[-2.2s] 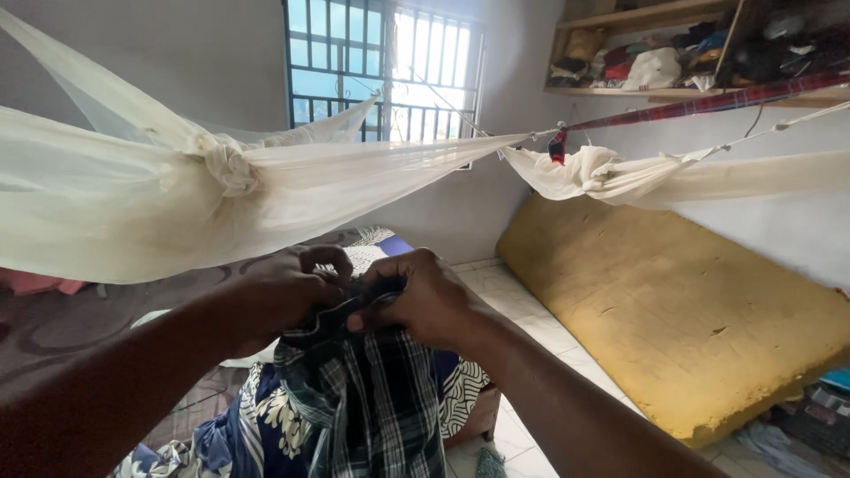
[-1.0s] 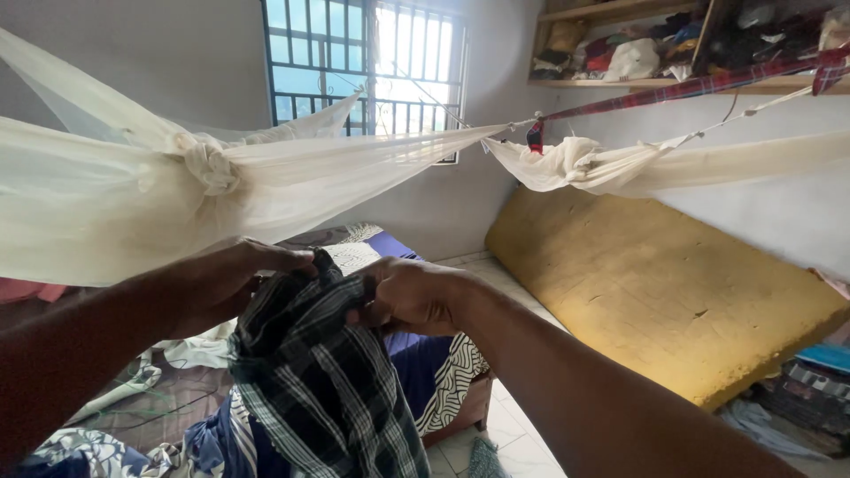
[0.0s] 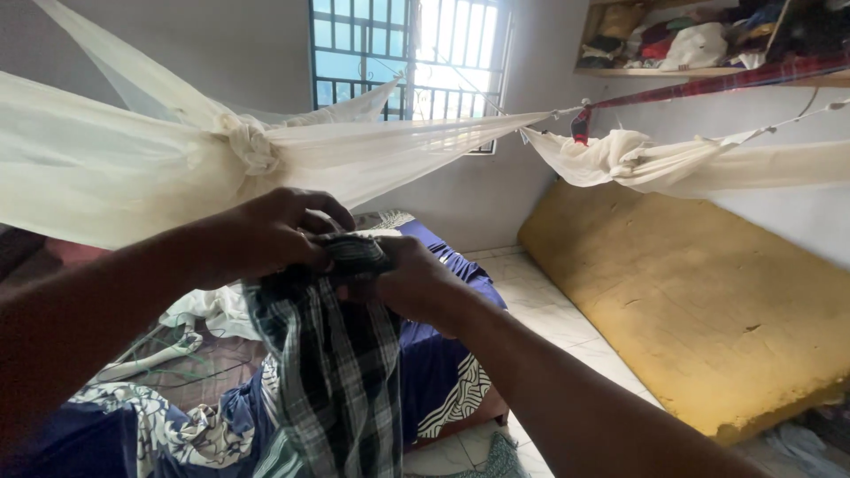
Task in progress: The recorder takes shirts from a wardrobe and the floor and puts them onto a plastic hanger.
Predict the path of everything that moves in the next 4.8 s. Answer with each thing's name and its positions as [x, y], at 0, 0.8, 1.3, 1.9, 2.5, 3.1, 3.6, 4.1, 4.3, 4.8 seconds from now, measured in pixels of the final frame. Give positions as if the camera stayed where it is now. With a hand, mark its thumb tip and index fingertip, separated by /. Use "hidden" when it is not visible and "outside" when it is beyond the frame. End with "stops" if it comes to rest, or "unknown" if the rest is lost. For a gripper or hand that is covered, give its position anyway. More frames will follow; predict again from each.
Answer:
dark plaid garment: [332, 361] [351, 322] [353, 319] [361, 318] [359, 305] [352, 321] [376, 362] [297, 325] [304, 328] [296, 381]
left hand: [329, 262]/[351, 235] [306, 207]/[313, 221] [329, 242]/[319, 269] [358, 331]/[349, 325] [356, 360]/[345, 341] [345, 243]/[324, 194] [360, 281]/[367, 237] [304, 208]/[312, 168] [293, 212]/[300, 173] [298, 266]/[305, 257]
right hand: [346, 297]/[343, 259] [380, 191]/[381, 204] [399, 172]/[400, 189] [407, 161]/[413, 187] [391, 148]/[400, 142] [353, 202]/[359, 190] [359, 260]/[356, 242] [356, 326]/[371, 327] [368, 326]/[384, 323] [293, 307]/[303, 280]

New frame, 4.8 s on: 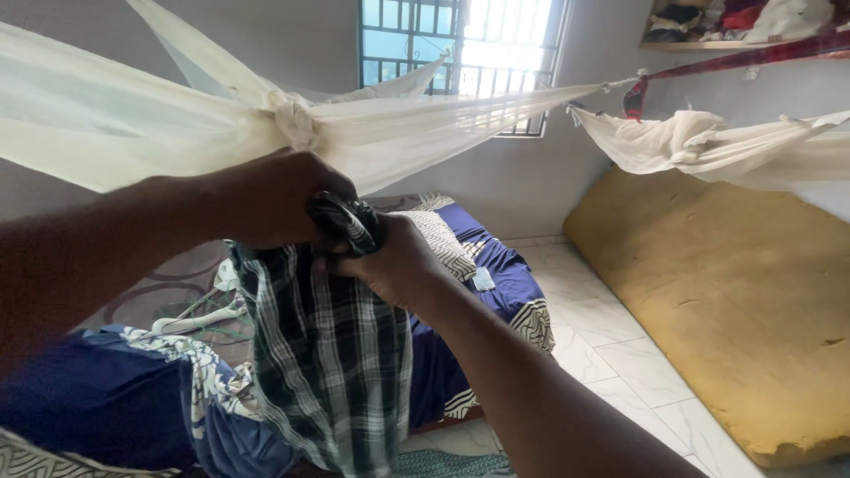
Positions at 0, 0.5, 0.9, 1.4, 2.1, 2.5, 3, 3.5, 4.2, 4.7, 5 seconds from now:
dark plaid garment: [329, 343] [265, 354] [148, 346] [130, 320] [190, 324] [218, 330] [246, 328] [242, 342] [242, 353] [241, 370] [243, 370]
green wire hanger: [216, 326] [216, 326] [216, 326] [216, 326] [216, 326] [216, 326] [216, 326] [216, 326] [216, 326] [216, 326] [235, 326]
purple wire hanger: hidden hidden hidden hidden hidden hidden hidden [221, 305] [221, 305] [221, 305] [241, 319]
left hand: [335, 233]/[342, 226] [220, 290]/[237, 252] [120, 253]/[138, 230] [100, 246]/[140, 230] [179, 251]/[195, 268] [207, 244]/[228, 265] [229, 268]/[246, 286] [217, 308]/[224, 323] [226, 333]/[232, 333] [241, 355]/[256, 337] [250, 351]/[254, 347]
right hand: [329, 273]/[340, 248] [251, 268]/[255, 259] [148, 251]/[160, 237] [144, 225]/[157, 228] [196, 247]/[216, 249] [228, 273]/[243, 277] [260, 284]/[271, 294] [256, 302]/[270, 313] [259, 321]/[262, 331] [261, 347]/[263, 356] [260, 351]/[261, 360]

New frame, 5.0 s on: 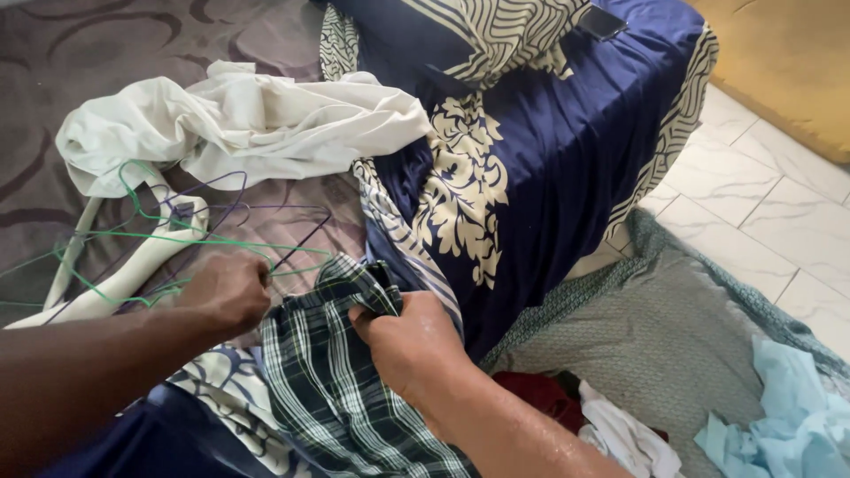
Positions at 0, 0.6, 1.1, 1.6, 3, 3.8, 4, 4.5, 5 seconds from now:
dark plaid garment: [339, 378] [332, 366] [308, 371] [312, 382] [381, 372] [317, 401] [288, 417] [249, 409] [226, 380]
green wire hanger: [186, 263] outside hidden hidden outside [17, 422] hidden hidden hidden
purple wire hanger: [219, 255] [206, 238] outside [51, 260] [95, 244] [79, 348] [56, 346] [62, 333] [52, 297]
left hand: [266, 299]/[262, 285] [252, 209]/[202, 219] [257, 292]/[206, 301] [176, 374]/[165, 349] outside/[47, 237] [75, 212]/[92, 202] [105, 202]/[121, 190] [83, 216]/[124, 225] [92, 197]/[154, 207]
right hand: [349, 316]/[357, 329] [364, 318]/[373, 338] [327, 258]/[356, 282] [313, 290]/[355, 294] [407, 301]/[406, 301] [233, 254]/[281, 284] [160, 299]/[210, 292] [187, 319]/[234, 294] [195, 309]/[226, 291]

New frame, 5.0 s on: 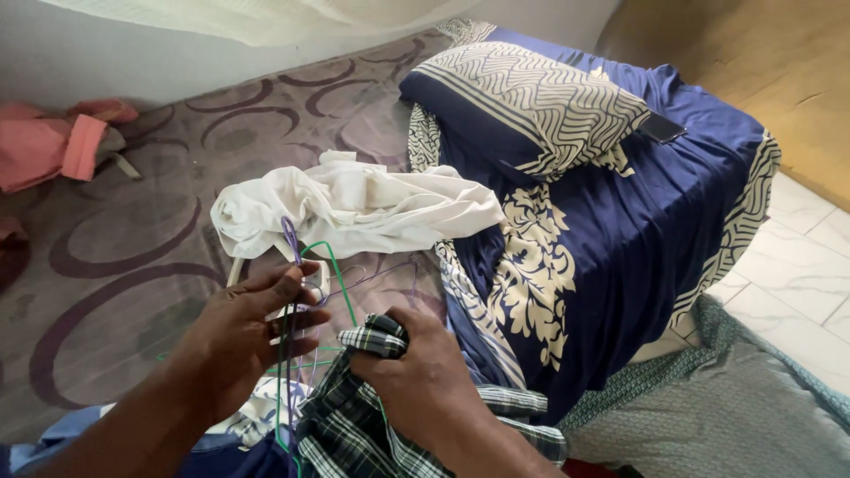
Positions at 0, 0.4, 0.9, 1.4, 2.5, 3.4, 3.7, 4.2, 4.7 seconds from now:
dark plaid garment: [372, 418] [377, 418] [385, 403] [396, 428] [414, 369] [548, 353] [578, 360] [724, 373] outside
green wire hanger: [329, 372] [337, 372] [372, 356] [336, 331] [370, 315] [494, 322] [513, 310] [630, 311] outside
purple wire hanger: [292, 345] [297, 358] [305, 362] [305, 393] [322, 363] [382, 377] [382, 377] hidden hidden
left hand: [294, 271]/[319, 275] [301, 263]/[301, 295] [316, 288]/[329, 299] [346, 300]/[338, 296] [275, 253]/[287, 266] [376, 286]/[375, 280] [393, 256]/[389, 236] [515, 250]/[470, 206] outside/[798, 220]
right hand: [355, 360]/[371, 347] [358, 381]/[376, 363] [384, 348]/[392, 323] [343, 356]/[345, 320] [398, 277]/[403, 256] [584, 249]/[547, 247] [610, 249]/[577, 251] [795, 208]/[725, 206] outside

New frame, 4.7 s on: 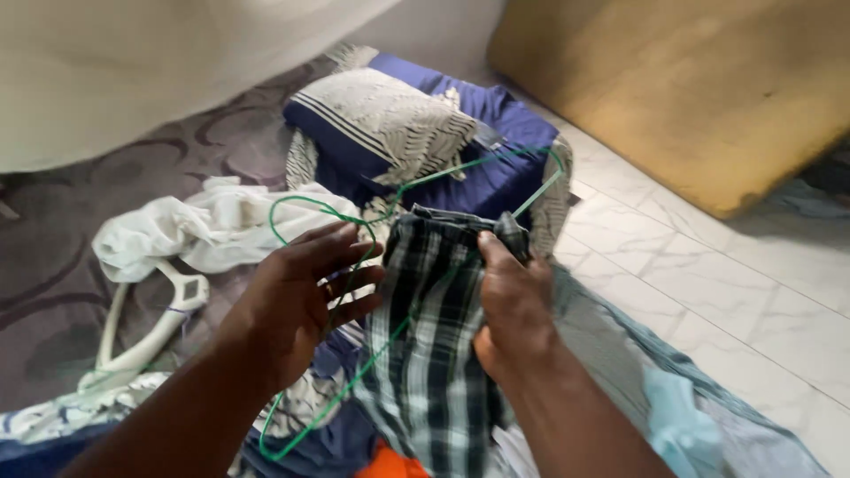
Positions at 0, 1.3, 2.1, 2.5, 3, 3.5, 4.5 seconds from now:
dark plaid garment: [436, 339] [842, 371] outside outside hidden hidden [826, 432]
green wire hanger: [398, 285] [837, 184] outside outside hidden hidden [831, 222]
left hand: [345, 231]/[351, 227] [778, 185]/[748, 188] [841, 189]/[809, 174] [834, 235]/[654, 157] unknown
right hand: [481, 238]/[479, 231] [849, 200]/[763, 189] outside outside unknown

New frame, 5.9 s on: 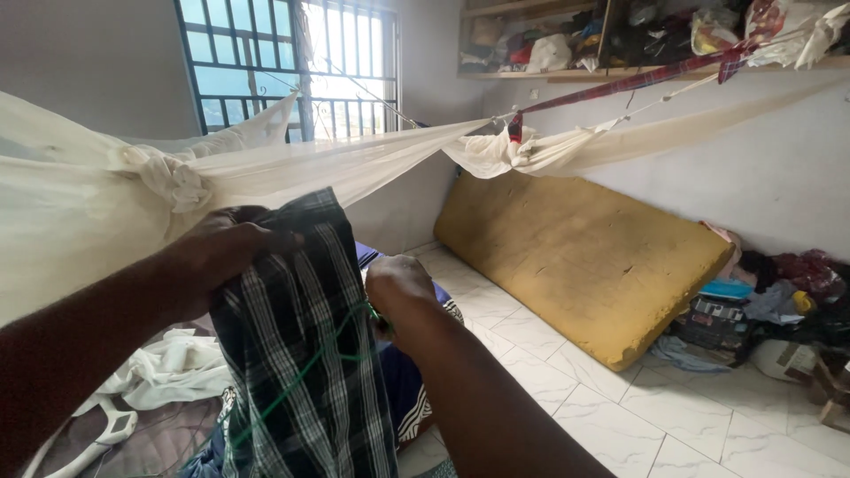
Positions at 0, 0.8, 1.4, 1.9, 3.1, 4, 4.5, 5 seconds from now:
dark plaid garment: [305, 345] [298, 336] [342, 416] [390, 425] [297, 410] [339, 403] [325, 388] [351, 379]
green wire hanger: [325, 365] [342, 402] [353, 346] [356, 313] [296, 305] [357, 299] [385, 301] [395, 301]
left hand: [301, 238]/[301, 245] [246, 220]/[264, 240] [235, 343]/[232, 357] [357, 329]/[370, 343] [292, 303]/[286, 317] [315, 299]/[304, 324] [286, 281]/[281, 276] [264, 325]/[238, 303]
right hand: [374, 276]/[373, 291] [391, 316]/[365, 332] [388, 264]/[373, 281] [396, 255]/[379, 259] [291, 277]/[343, 291] [359, 240]/[370, 259] [377, 253]/[383, 258] [382, 246]/[397, 264]

